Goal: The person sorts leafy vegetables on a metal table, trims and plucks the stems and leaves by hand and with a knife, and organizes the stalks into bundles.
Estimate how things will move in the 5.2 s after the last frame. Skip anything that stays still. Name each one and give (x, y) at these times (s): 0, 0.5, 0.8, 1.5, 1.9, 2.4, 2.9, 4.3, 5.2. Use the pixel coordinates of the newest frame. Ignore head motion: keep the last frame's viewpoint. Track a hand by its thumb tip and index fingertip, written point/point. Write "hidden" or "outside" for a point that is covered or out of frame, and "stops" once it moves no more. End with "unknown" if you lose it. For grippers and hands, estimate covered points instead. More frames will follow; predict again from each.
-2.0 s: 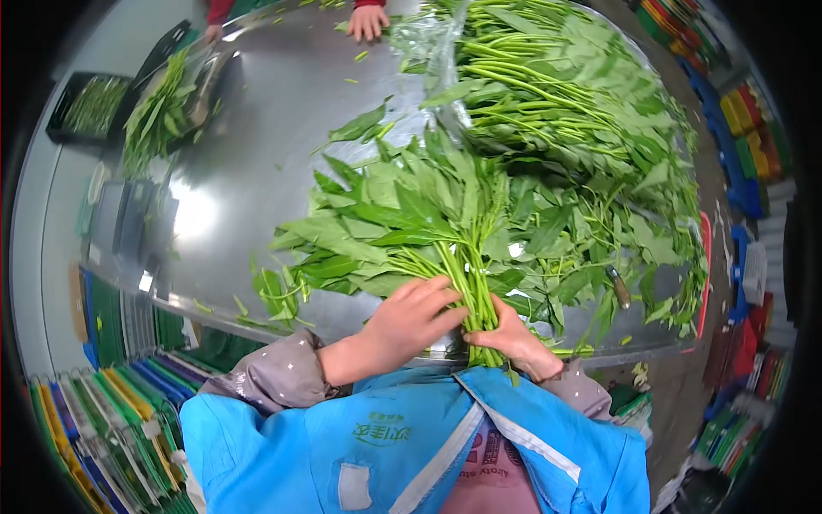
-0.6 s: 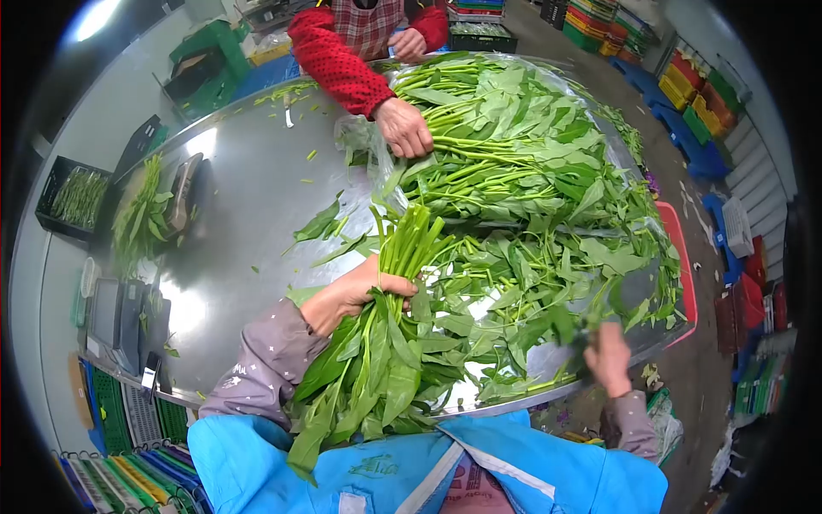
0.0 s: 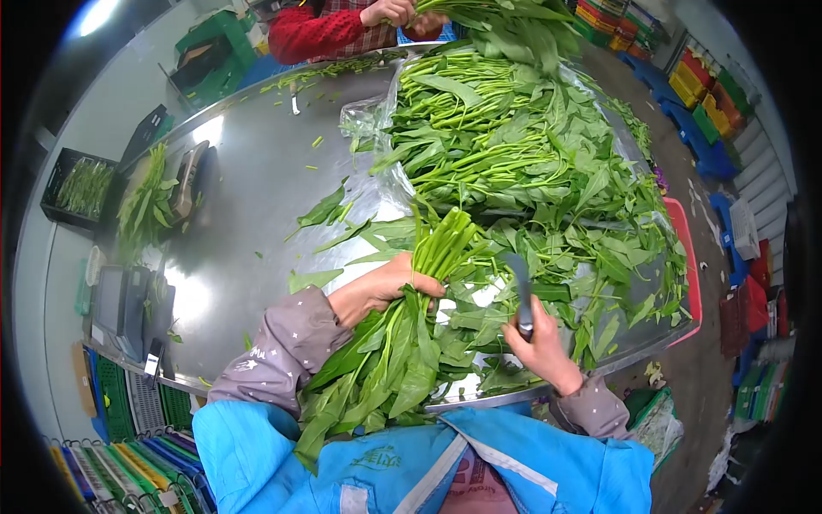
bunch of water spinach: (392, 332) (414, 346) (377, 320) (188, 269) (234, 229) (244, 229) (241, 237) stops
curved knife with wooden handle: (523, 296) (513, 278) (522, 299) (373, 394) (393, 328) (433, 319) (483, 305) stops
thick bunch of water spinach: hidden hidden hidden hidden hidden hidden (499, 171) (461, 293) (453, 307)
left hand: (441, 293)/(444, 276) (465, 321)/(467, 306) (387, 271)/(396, 245) (124, 221)/(117, 218) (267, 234)/(268, 212) (277, 248)/(287, 208) (384, 281)/(386, 262) (464, 298)/(476, 240) (428, 278)/(435, 269)
right hand: (505, 328)/(517, 320) (511, 295)/(512, 290) (516, 321)/(521, 315) (399, 410)/(394, 399) (408, 351)/(404, 340) (591, 299)/(595, 294) (490, 176)/(469, 151) (463, 317)/(474, 278) (606, 190)/(617, 164)

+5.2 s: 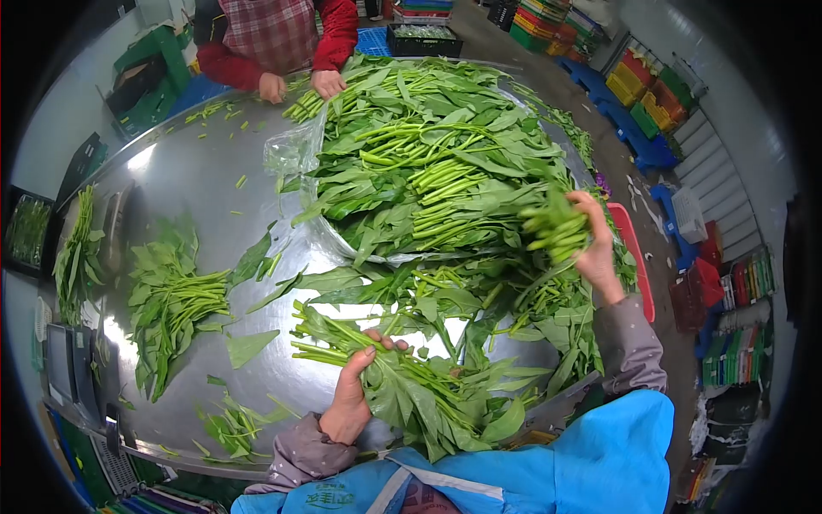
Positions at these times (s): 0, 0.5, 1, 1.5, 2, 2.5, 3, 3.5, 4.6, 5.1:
curved knife with wooden handle: (432, 371) (432, 371) (432, 371) (432, 371) (432, 371) (432, 371) (432, 371) (432, 371) (429, 315) (449, 354)
thick bunch of water spinach: (401, 379) (418, 383) (408, 400) (392, 351) (416, 372) (401, 358) (411, 355) (279, 378) (292, 315) (293, 320)
left hand: (371, 352)/(377, 339) (383, 355)/(385, 338) (416, 412)/(428, 361) (393, 370)/(413, 342) (421, 431)/(441, 418) (404, 363)/(411, 329) (402, 356)/(429, 329) (155, 363)/(187, 316) (381, 318)/(377, 296) (383, 320)/(376, 295)
right hand: (560, 233)/(575, 206) (677, 181)/(691, 163) (762, 279)/(742, 191) (395, 370)/(428, 275) (388, 411)/(411, 305) (435, 287)/(443, 216) (448, 341)/(451, 343) (484, 334)/(484, 324) (437, 334)/(444, 325) (459, 378)/(466, 366)

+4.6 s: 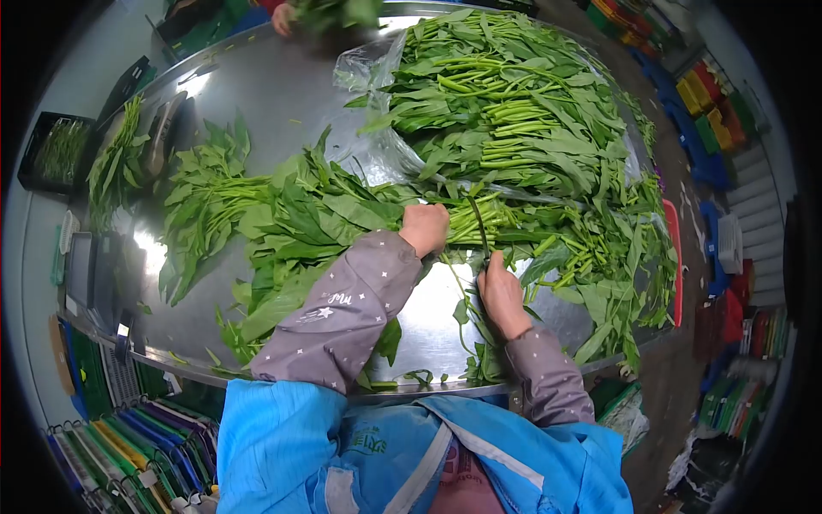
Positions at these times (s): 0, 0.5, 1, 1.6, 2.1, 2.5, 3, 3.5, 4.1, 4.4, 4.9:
curved knife with wooden handle: (485, 244) (498, 287) (467, 255) hidden hidden hidden (600, 315) stops
thick bunch of water spinach: (340, 225) (340, 229) (330, 228) (371, 272) (361, 253) (371, 246) (458, 240) (421, 313) (450, 308) (442, 316) (443, 314)
left hand: (432, 242)/(432, 220) (434, 244)/(431, 219) (434, 241)/(430, 224) (425, 230)/(411, 205) (368, 212)/(377, 180) (383, 181)/(384, 157) (511, 206)/(480, 155) (387, 276)/(383, 240) (431, 362)/(422, 311) (429, 373)/(435, 364) (425, 373)/(436, 353)
right hand: (485, 270)/(494, 262) (498, 321)/(508, 310) (470, 271)/(476, 263) (500, 339)/(511, 325) (555, 273)/(558, 258) (647, 282)/(652, 281) (438, 306)/(479, 214) (479, 308)/(442, 295) (461, 342)/(460, 323) (456, 351)/(445, 340) (463, 346)/(444, 341)

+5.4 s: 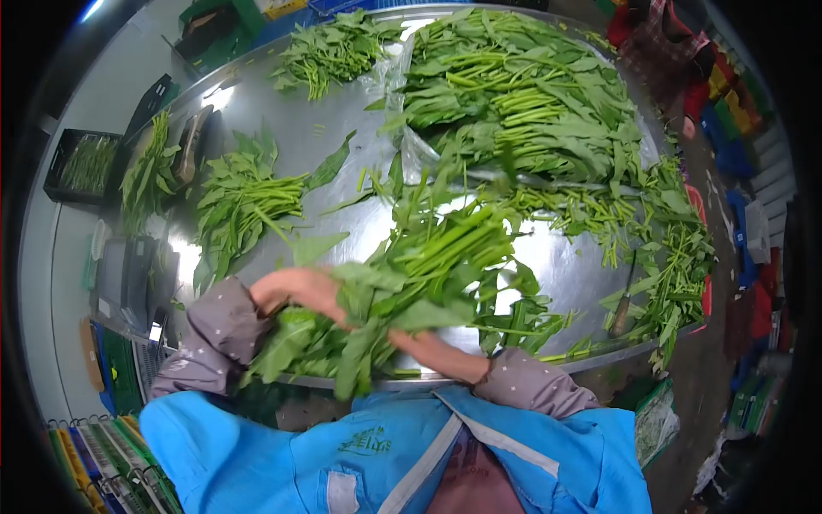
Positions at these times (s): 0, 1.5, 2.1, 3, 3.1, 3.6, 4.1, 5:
thick bunch of water spinach: (398, 283) (396, 349) (415, 342) (421, 347) (419, 345) (412, 356) (436, 360) (425, 366)
left hand: (344, 340)/(371, 320) (378, 396)/(409, 364) (378, 401)/(412, 354) (377, 420)/(413, 367) (383, 410)/(418, 356) (375, 416)/(419, 361) (376, 420)/(417, 373) (373, 422)/(426, 362)
right hand: (389, 335)/(383, 326) (432, 339)/(417, 328) (514, 285)/(529, 260) (537, 239)/(542, 230) (487, 308)/(484, 296) (476, 357)/(478, 343) (515, 301)/(485, 273) (474, 348)/(460, 335)

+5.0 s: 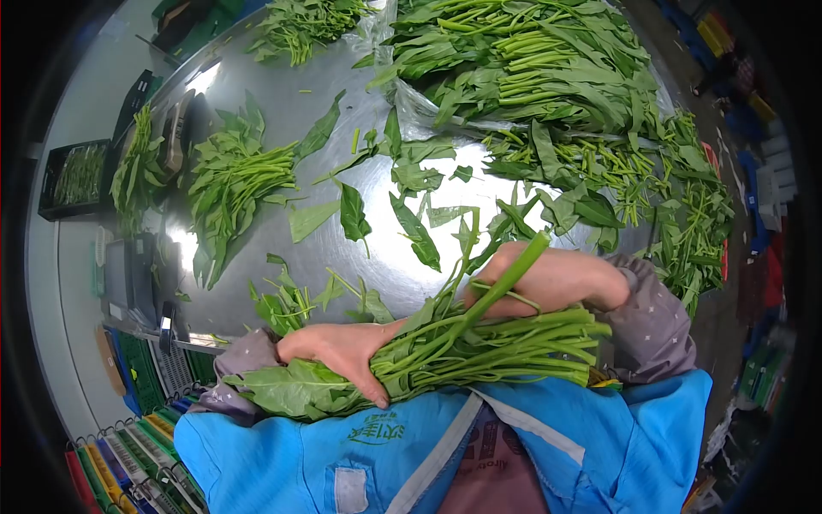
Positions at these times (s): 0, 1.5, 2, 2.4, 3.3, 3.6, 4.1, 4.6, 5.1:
thick bunch of water spinach: (437, 347) (426, 316) (418, 321) (415, 326) (424, 324) (421, 326) (423, 327) (432, 322) (431, 329)
left hand: (383, 413)/(437, 341) (361, 381)/(404, 331) (375, 385)/(415, 331) (381, 393)/(425, 336) (369, 385)/(415, 339) (374, 383)/(421, 335) (380, 382)/(424, 330) (380, 383)/(423, 334) (375, 396)/(421, 346)
right hand: (490, 328)/(473, 311) (525, 268)/(523, 261) (483, 313)/(487, 303) (447, 315)/(452, 302) (512, 302)/(509, 280) (486, 311)/(479, 298) (497, 312)/(490, 305) (541, 271)/(542, 245) (598, 180)/(601, 180)

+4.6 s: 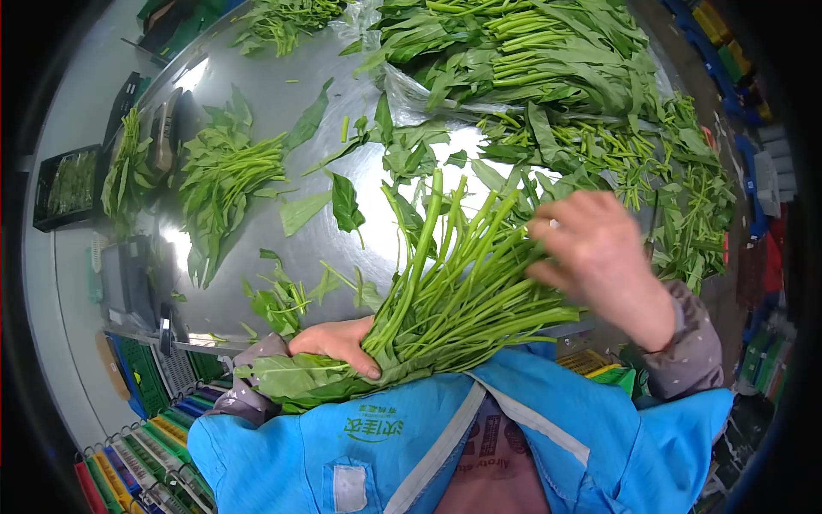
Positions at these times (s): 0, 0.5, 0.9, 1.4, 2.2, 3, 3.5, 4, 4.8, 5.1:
thick bunch of water spinach: (430, 315) (429, 323) (431, 323) (408, 317) (412, 318) (408, 321) (417, 325) stops
left hand: (378, 381)/(421, 327) (374, 394)/(420, 339) (371, 394)/(419, 343) (351, 374)/(386, 330) (359, 377)/(397, 331) (357, 383)/(395, 331) (364, 384)/(405, 328) stops
right hand: (543, 260)/(544, 233) (601, 164)/(604, 163) (575, 173)/(557, 167) (535, 247)/(529, 241) (566, 236)/(562, 207) (477, 313)/(477, 300) (488, 310)/(480, 304) (566, 226)/(559, 189) (488, 313)/(485, 310) (639, 201)/(614, 204)

